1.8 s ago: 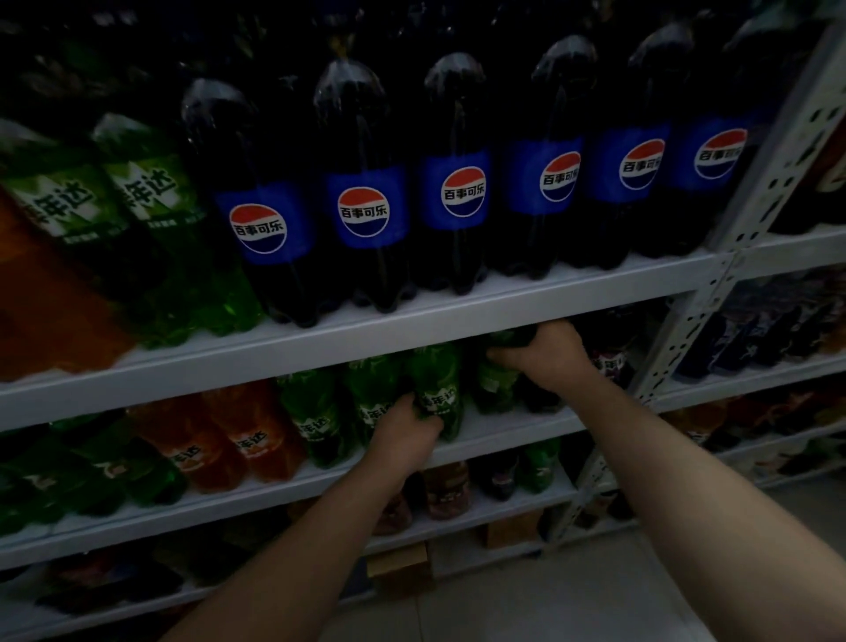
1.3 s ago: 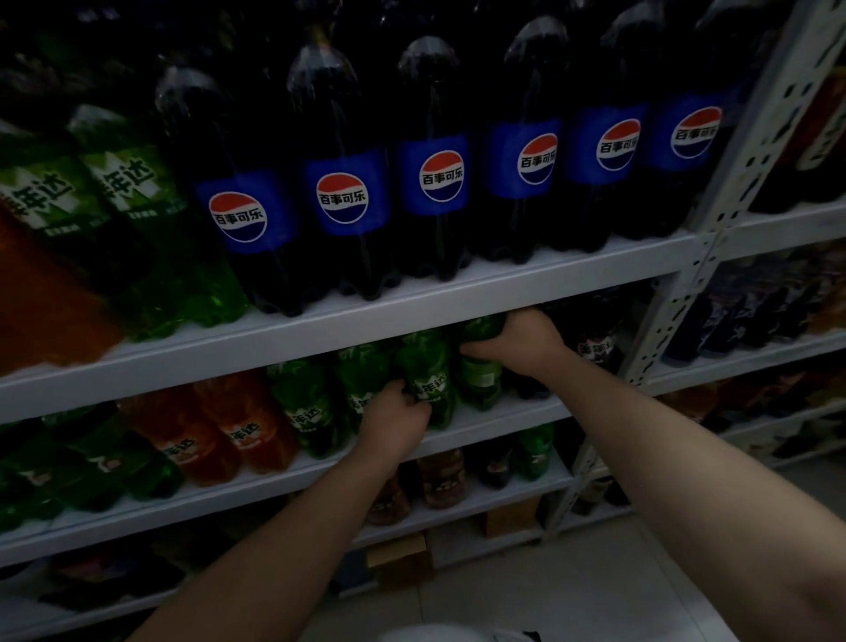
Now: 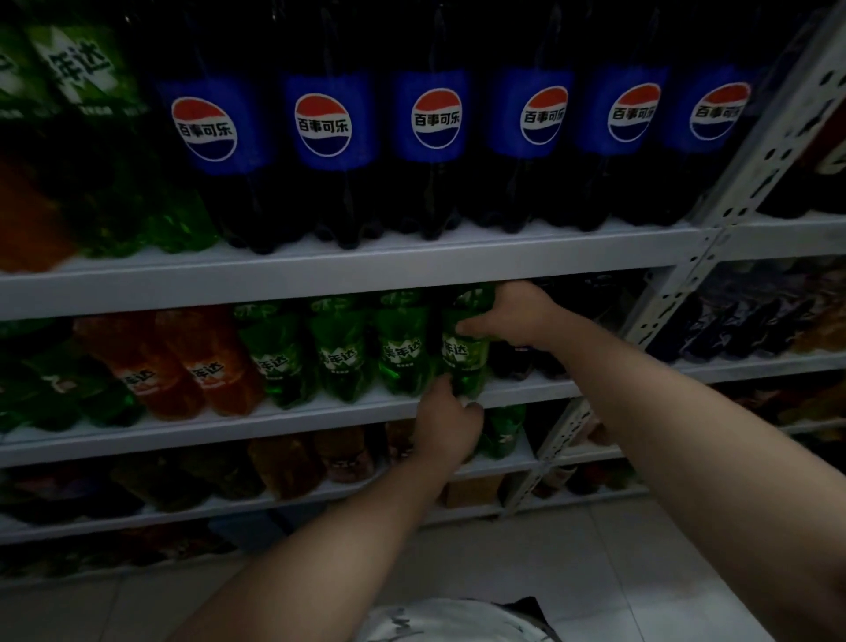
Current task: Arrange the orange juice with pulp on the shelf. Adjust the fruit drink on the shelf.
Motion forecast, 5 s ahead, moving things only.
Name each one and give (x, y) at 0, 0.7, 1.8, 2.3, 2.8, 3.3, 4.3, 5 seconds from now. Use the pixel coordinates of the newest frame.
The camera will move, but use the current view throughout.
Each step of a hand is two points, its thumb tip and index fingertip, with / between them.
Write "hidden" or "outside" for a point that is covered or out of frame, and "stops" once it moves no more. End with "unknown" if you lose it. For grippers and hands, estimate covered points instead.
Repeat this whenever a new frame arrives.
left hand: (470, 400)/(458, 376) (482, 372)/(453, 360) (458, 377)/(453, 374) (395, 348)/(402, 346) (139, 362)/(147, 356) (146, 434)/(153, 435) (274, 490)/(260, 479) (249, 503)/(266, 476)
right hand: (453, 329)/(468, 314) (449, 312)/(473, 280) (463, 300)/(481, 281) (430, 331)/(426, 320) (259, 382)/(256, 378) (261, 463)/(267, 463) (291, 505)/(295, 476) (256, 502)/(300, 462)

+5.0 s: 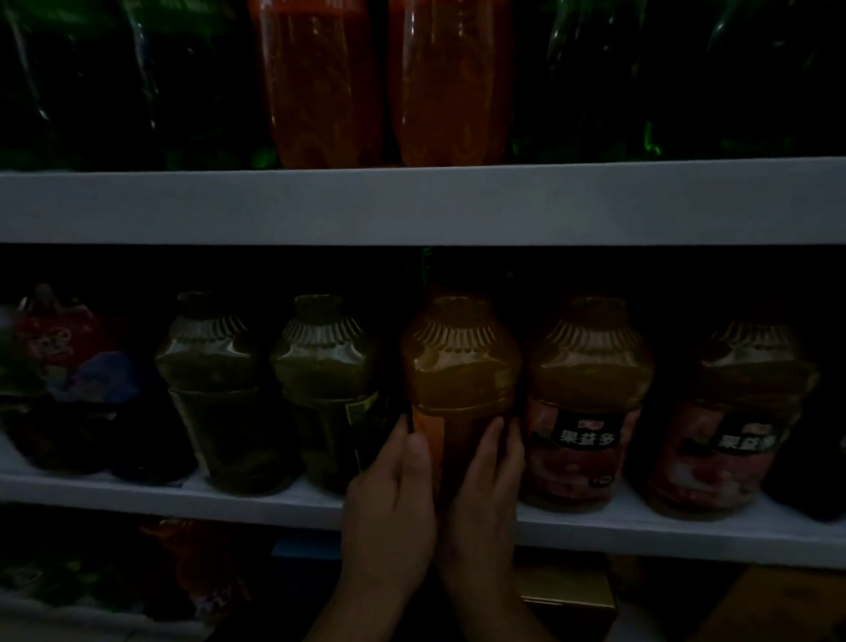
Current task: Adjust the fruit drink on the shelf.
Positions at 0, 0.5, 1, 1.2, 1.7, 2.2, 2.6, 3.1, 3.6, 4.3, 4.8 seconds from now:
orange juice bottle: (460, 394) (463, 393) (457, 401) (453, 403) (456, 415) (466, 394) (444, 396) (416, 441) stops
left hand: (420, 435)/(445, 401) (438, 360)/(394, 280) (477, 331)/(432, 310) (460, 341)/(433, 300) (507, 356)/(430, 326) (483, 330)/(425, 316) (346, 448)/(293, 414) (388, 452)/(312, 421) (358, 455)/(304, 415) (357, 447)/(309, 396) (381, 453)/(266, 405)
right hand: (406, 475)/(498, 411) (406, 467)/(475, 414) (423, 473)/(490, 405) (439, 467)/(501, 407) (441, 450)/(503, 383) (397, 463)/(446, 397) (391, 459)/(412, 389) (296, 271)/(302, 260) (280, 271)/(297, 237) (283, 290)/(305, 243) (280, 293)/(288, 267)

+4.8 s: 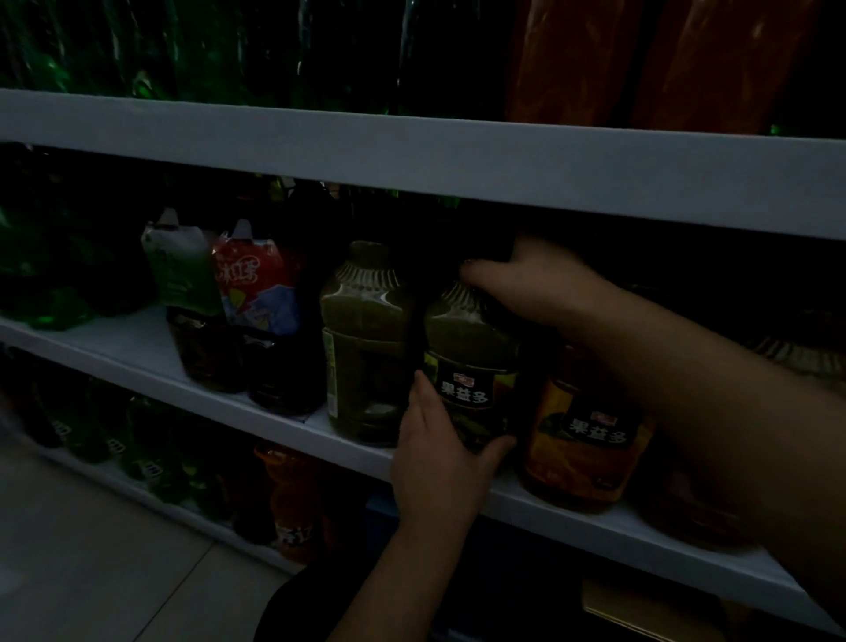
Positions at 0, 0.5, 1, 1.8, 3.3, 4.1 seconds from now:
green kiwi juice bottle: (472, 364) (460, 386) stops
green kiwi juice bottle: (368, 344) (368, 344) (360, 343) (354, 337) (355, 356) (324, 359)
left hand: (517, 432)/(412, 361) (358, 376)/(311, 349) (371, 382)/(341, 349) (385, 408)/(332, 361) (342, 405)/(320, 363) (238, 427)/(241, 413)
right hand: (457, 255)/(461, 232) (480, 295)/(486, 268) (331, 248)/(381, 221) (326, 247)/(359, 264) (335, 250)/(369, 225) (315, 376)/(313, 319)

